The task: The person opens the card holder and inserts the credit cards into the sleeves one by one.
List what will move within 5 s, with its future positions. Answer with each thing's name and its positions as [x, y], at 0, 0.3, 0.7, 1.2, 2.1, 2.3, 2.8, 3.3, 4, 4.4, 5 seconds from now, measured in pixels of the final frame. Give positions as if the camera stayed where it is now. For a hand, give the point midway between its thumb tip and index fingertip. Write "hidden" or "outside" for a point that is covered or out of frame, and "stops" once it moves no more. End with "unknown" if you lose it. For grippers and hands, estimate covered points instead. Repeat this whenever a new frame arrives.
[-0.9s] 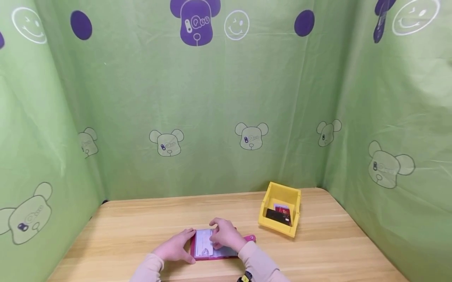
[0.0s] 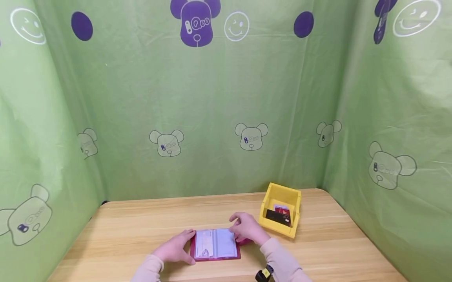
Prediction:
black credit card: [278, 218] [278, 218] [278, 218] [278, 218] [278, 218] [278, 218] [277, 218] [278, 215] [281, 208] [281, 208] [265, 214]
right hand: [240, 224] [251, 220] [265, 210] [280, 200] [285, 213] [285, 215] [285, 214] [287, 205] [290, 198] [290, 198] [276, 205]

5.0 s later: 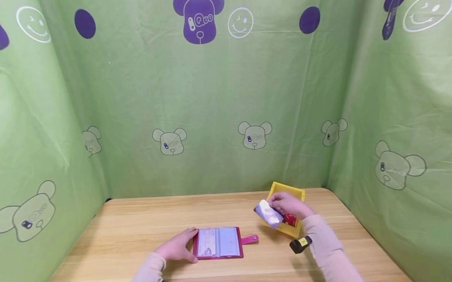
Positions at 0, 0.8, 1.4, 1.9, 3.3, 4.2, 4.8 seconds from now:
black credit card: [268, 214] [245, 227] [234, 232] [234, 230] [233, 232] [214, 228] [210, 234]
right hand: [279, 204] [259, 218] [250, 224] [250, 223] [250, 224] [248, 230] [250, 240]

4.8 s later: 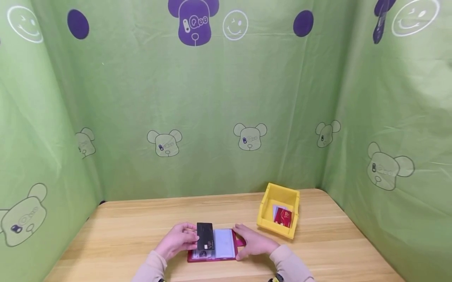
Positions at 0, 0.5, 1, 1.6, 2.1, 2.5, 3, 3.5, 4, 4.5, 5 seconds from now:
black credit card: [206, 236] [206, 239] [207, 241] [211, 242] [215, 242] [219, 242] [222, 242] [223, 242] [223, 239] [216, 240] [204, 242]
left hand: [210, 232] [211, 236] [211, 237] [215, 238] [220, 237] [223, 238] [226, 238] [229, 237] [237, 238] [231, 237] [212, 237]

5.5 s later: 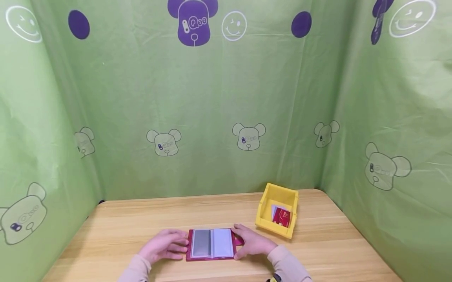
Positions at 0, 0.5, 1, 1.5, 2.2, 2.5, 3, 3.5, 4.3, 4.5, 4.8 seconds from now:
red VIP card: [282, 217] [282, 217] [282, 217] [282, 217] [280, 219] [279, 218] [275, 216] [271, 214] stops
left hand: [198, 234] [206, 237] [204, 244] [204, 244] unknown

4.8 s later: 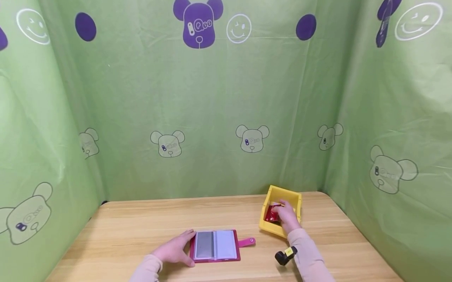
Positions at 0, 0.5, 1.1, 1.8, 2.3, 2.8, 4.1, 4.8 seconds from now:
red VIP card: [273, 214] [273, 212] [276, 206] [267, 208] [244, 219] [226, 236] [220, 239] [215, 242]
right hand: [286, 204] [287, 206] [292, 201] [280, 201] [256, 211] [239, 226] [231, 230] [227, 232]

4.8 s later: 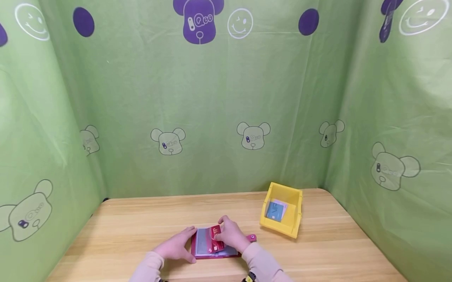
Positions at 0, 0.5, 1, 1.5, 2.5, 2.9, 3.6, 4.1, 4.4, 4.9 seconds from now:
red VIP card: [217, 239] [214, 240] [210, 241] [206, 241] stops
right hand: [228, 229] [230, 228] [228, 229] [226, 228] [226, 227] [235, 224] [258, 210] [277, 198] [284, 196] [286, 197]

